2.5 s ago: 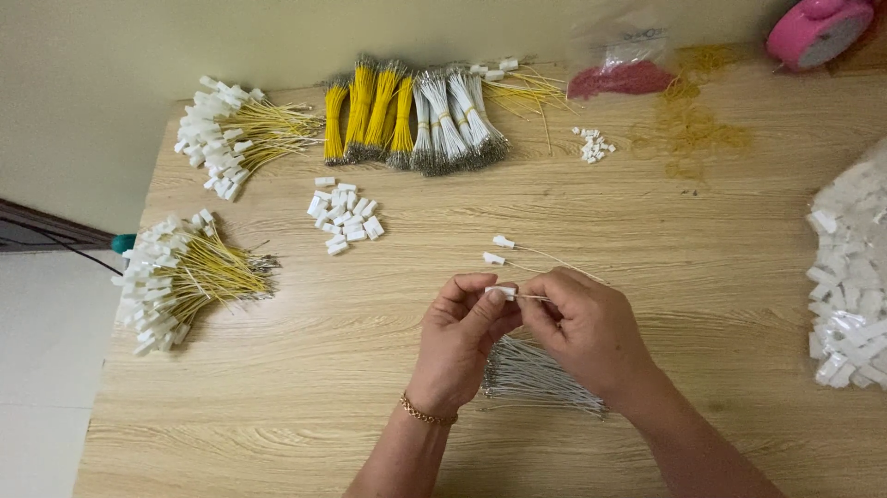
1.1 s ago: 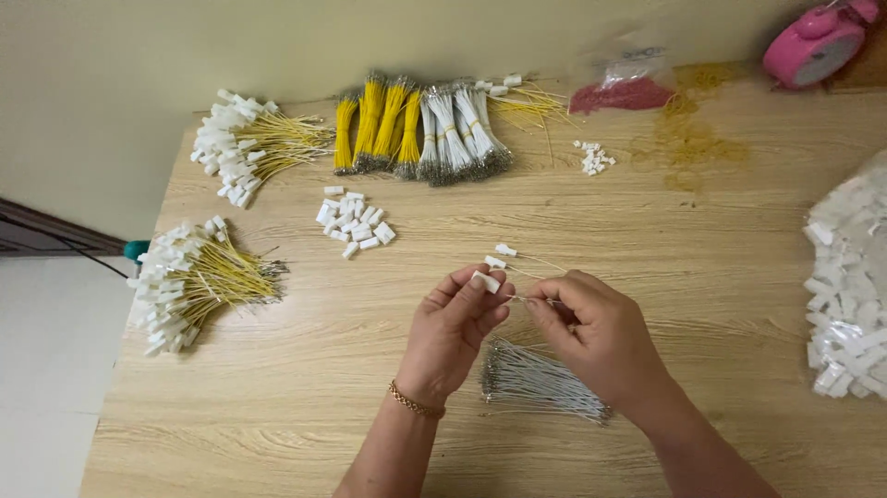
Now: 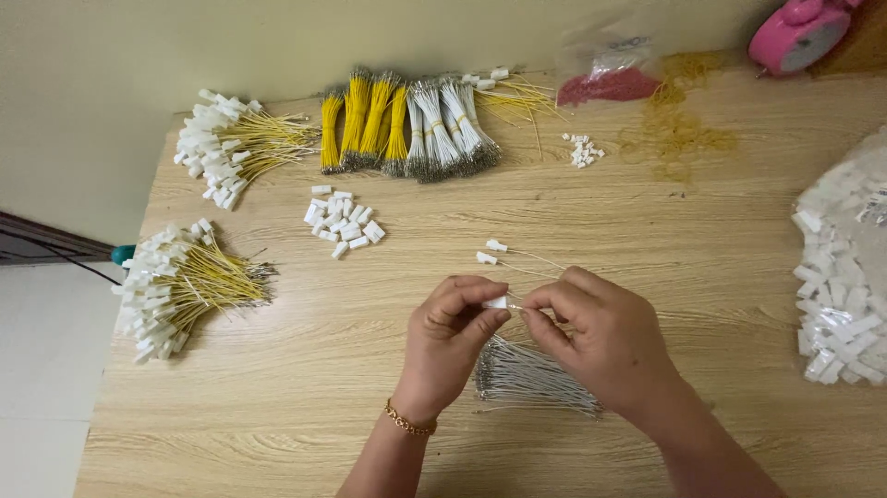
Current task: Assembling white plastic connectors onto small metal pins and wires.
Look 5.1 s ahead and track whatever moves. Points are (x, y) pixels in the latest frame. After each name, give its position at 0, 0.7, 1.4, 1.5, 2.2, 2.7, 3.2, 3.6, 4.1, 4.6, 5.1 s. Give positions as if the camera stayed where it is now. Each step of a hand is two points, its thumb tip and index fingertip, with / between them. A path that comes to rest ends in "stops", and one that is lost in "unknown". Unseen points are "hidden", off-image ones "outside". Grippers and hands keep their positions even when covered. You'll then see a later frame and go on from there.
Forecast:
small bunch of white wires: (546, 313) (541, 308) (516, 289) (509, 308) (517, 312) (546, 302) (545, 307) (552, 310) (553, 314) (549, 322) (550, 324)
white plastic connector: hidden hidden hidden hidden hidden (490, 299) (487, 292) (502, 312) (498, 310) (509, 318) (498, 324)
left hand: (505, 314)/(505, 293) (503, 316)/(506, 295) (393, 253)/(379, 228) (387, 247)/(370, 231) (393, 267)/(389, 259) (478, 296)/(493, 283) (475, 289)/(487, 274) (503, 316)/(508, 276) (489, 313)/(502, 301) (489, 309)/(506, 307) (485, 301)/(499, 300)
right hand: (526, 318)/(531, 305) (522, 317)/(528, 308) (515, 298)/(514, 285) (509, 320)/(509, 307) (517, 325)/(518, 321) (532, 314)/(525, 310) (534, 319)/(534, 307) (537, 321)/(535, 309) (540, 331)/(542, 318) (534, 338)/(532, 323) (535, 341)/(538, 328)

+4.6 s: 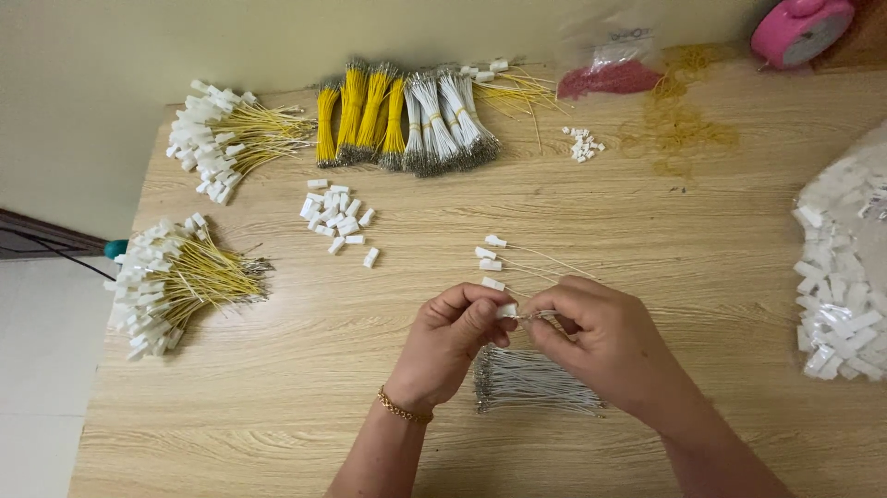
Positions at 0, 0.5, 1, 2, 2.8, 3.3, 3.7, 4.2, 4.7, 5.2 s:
small bunch of white wires: (546, 315) (547, 317) (543, 303) (553, 306) (543, 303) (533, 301) (541, 273) (558, 270) (547, 285) (548, 296)
white plastic connector: (506, 311) (495, 317) (508, 304) (500, 305) (501, 305) (501, 302) (493, 291) (484, 279) hidden hidden
white plastic connector: (370, 257) (370, 257) (370, 257) (370, 257) (370, 257) (370, 257) (370, 257) (359, 244) (488, 282) (495, 296)
left hand: (485, 302)/(503, 300) (481, 294)/(496, 293) (488, 300)/(505, 289) (488, 307)/(501, 295) (490, 306)/(500, 295) (488, 303)/(498, 295) (494, 295)/(497, 284) (381, 259)/(370, 246) (481, 289)/(488, 279) (494, 302)/(500, 289)
right hand: (531, 331)/(529, 316) (532, 334)/(535, 321) (525, 315)/(529, 307) (539, 322)/(540, 311) (529, 315)/(534, 309) (519, 309)/(522, 303) (551, 273)/(542, 268) (550, 274)/(548, 271) (538, 301)/(530, 290) (534, 307)/(535, 299)

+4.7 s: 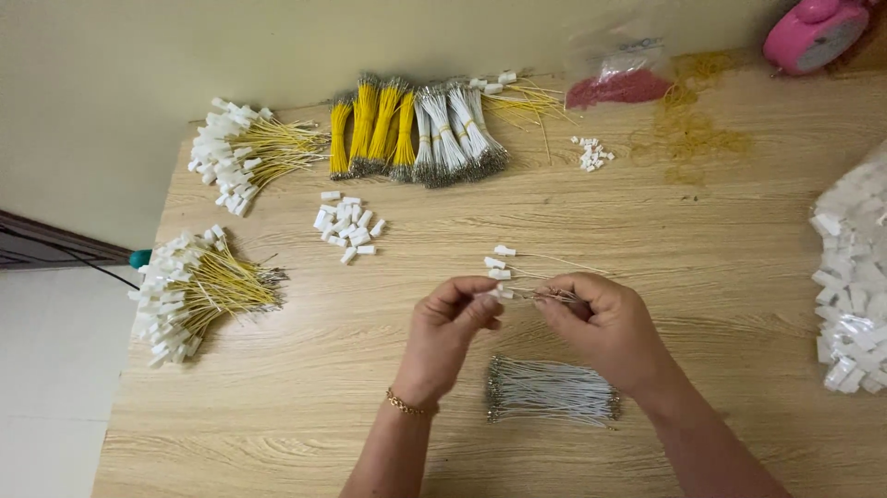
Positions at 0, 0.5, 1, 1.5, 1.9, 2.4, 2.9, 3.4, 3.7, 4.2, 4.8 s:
small bunch of white wires: (554, 295) (555, 305) (550, 308) (533, 288) (558, 267) (558, 296) (562, 293) (559, 295) (560, 299) (554, 305) (541, 293)
white plastic connector: (495, 292) (501, 306) (511, 311) (504, 290) (519, 280) stops
white plastic connector: hidden hidden hidden hidden hidden (523, 288) (520, 293) (517, 297) (516, 301) (520, 303) (507, 305)
left hand: (489, 299)/(495, 289) (501, 312)/(507, 298) (506, 315)/(514, 302) (452, 266)/(440, 245) (392, 233)/(387, 225) (514, 294)/(521, 281) (518, 298)/(522, 301) (503, 295)/(516, 293) (501, 297)/(515, 294) (502, 299)/(513, 292) (371, 254)/(357, 240)
right hand: (545, 311)/(537, 299) (541, 317)/(542, 308) (536, 318)/(540, 316) (533, 296)/(530, 290) (552, 280)/(556, 264) (542, 303)/(541, 295) (540, 302)/(538, 300) (549, 306)/(550, 299) (544, 311)/(549, 305) (537, 308)/(545, 307) (544, 298)/(539, 288)

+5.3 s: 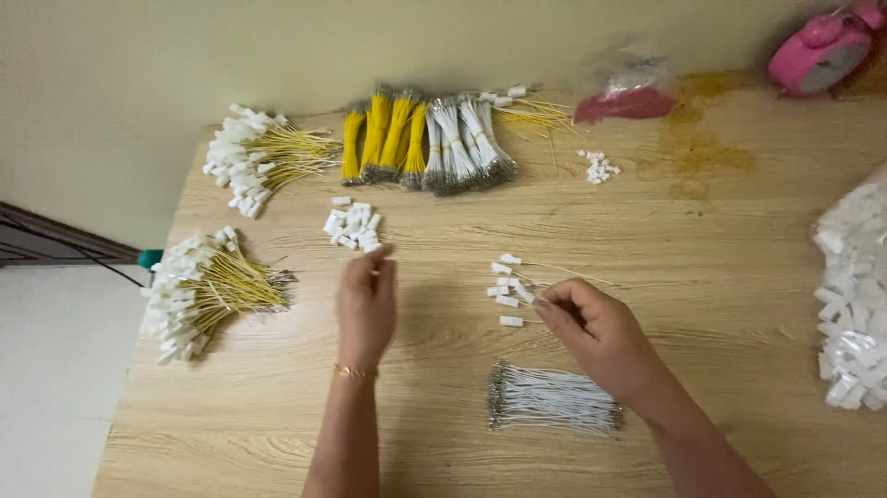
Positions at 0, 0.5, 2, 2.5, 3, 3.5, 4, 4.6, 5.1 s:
small bunch of white wires: (552, 302) (564, 314) (560, 310) (553, 311) (551, 296) (551, 307) (560, 312) (557, 317) (553, 317)
white plastic connector: hidden (532, 310) (523, 301) (522, 303) (511, 304) (511, 304) hidden hidden hidden
left hand: (389, 264)/(393, 251) (527, 309)/(533, 309) (506, 300)/(515, 285) (504, 303)/(513, 290) (386, 257)/(379, 236) (416, 254)/(411, 249) (490, 297)/(501, 287) (498, 305)/(510, 296) (499, 305)/(510, 296)
right hand: (546, 310)/(545, 310) (547, 320)/(545, 318) (546, 320)/(548, 309) (537, 313)/(540, 308) (550, 303)/(550, 281) (542, 314)/(541, 303) (545, 320)/(545, 309) (541, 323)/(547, 315) (544, 322)/(548, 319)

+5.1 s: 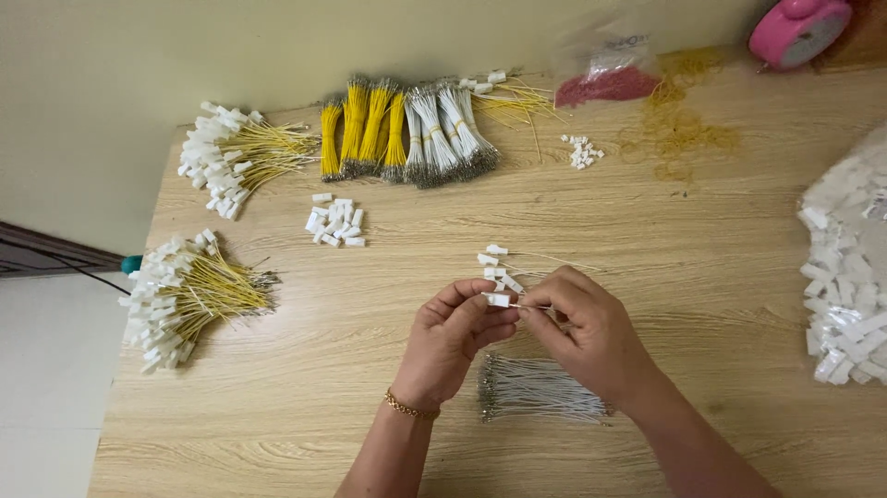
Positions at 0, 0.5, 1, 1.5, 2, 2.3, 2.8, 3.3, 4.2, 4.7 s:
thick bunch of white wires: hidden hidden hidden (513, 374) (518, 340) (532, 332) (645, 287) (592, 310) (565, 312) (558, 310)
pile of white plastic connectors: (335, 221) (335, 221) (341, 220) (365, 295) (365, 321) stops
left hand: (481, 297)/(493, 287) (481, 293)/(491, 284) (367, 197)/(343, 174) (383, 275)/(381, 261) (402, 320)/(403, 313) (515, 374)/(501, 348) (517, 393)/(515, 387) (523, 322)/(518, 314) (405, 286)/(401, 286) (502, 320)/(513, 314)
right hand: (526, 312)/(530, 309) (517, 311)/(523, 306) (518, 318)/(520, 301) (505, 389)/(515, 371) (515, 350)/(516, 344) (527, 344)/(522, 338) (637, 277)/(626, 272) (581, 315)/(582, 321) (545, 325)/(538, 323) (540, 321)/(540, 328)

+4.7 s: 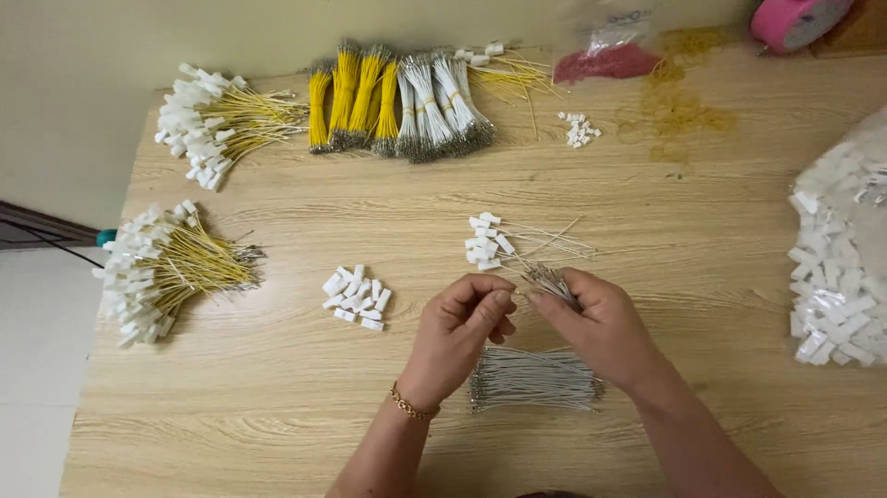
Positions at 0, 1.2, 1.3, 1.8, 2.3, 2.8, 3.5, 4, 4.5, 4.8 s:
thick bunch of white wires: (557, 288) (545, 304) (546, 304) (535, 301) (672, 236) (562, 288) (554, 305) (560, 303) (544, 311) (539, 307)
white plastic connector: hidden (511, 311) (511, 309) (508, 307) (487, 273) (475, 264) stops
left hand: (501, 297)/(512, 291) (506, 303)/(515, 305) (502, 301)/(511, 303) (507, 296)/(510, 300) (500, 281)/(490, 267) (405, 302)/(399, 296) (510, 309)/(515, 302) (479, 288)/(506, 295) stops
right hand: (538, 299)/(538, 306) (526, 318)/(530, 315) (526, 316)/(528, 312) (523, 313)/(530, 307) (656, 242)/(656, 233) (543, 301)/(545, 305) (532, 318)/(533, 312) (537, 318)/(540, 311) (533, 324)/(532, 304) (529, 320)/(533, 303)

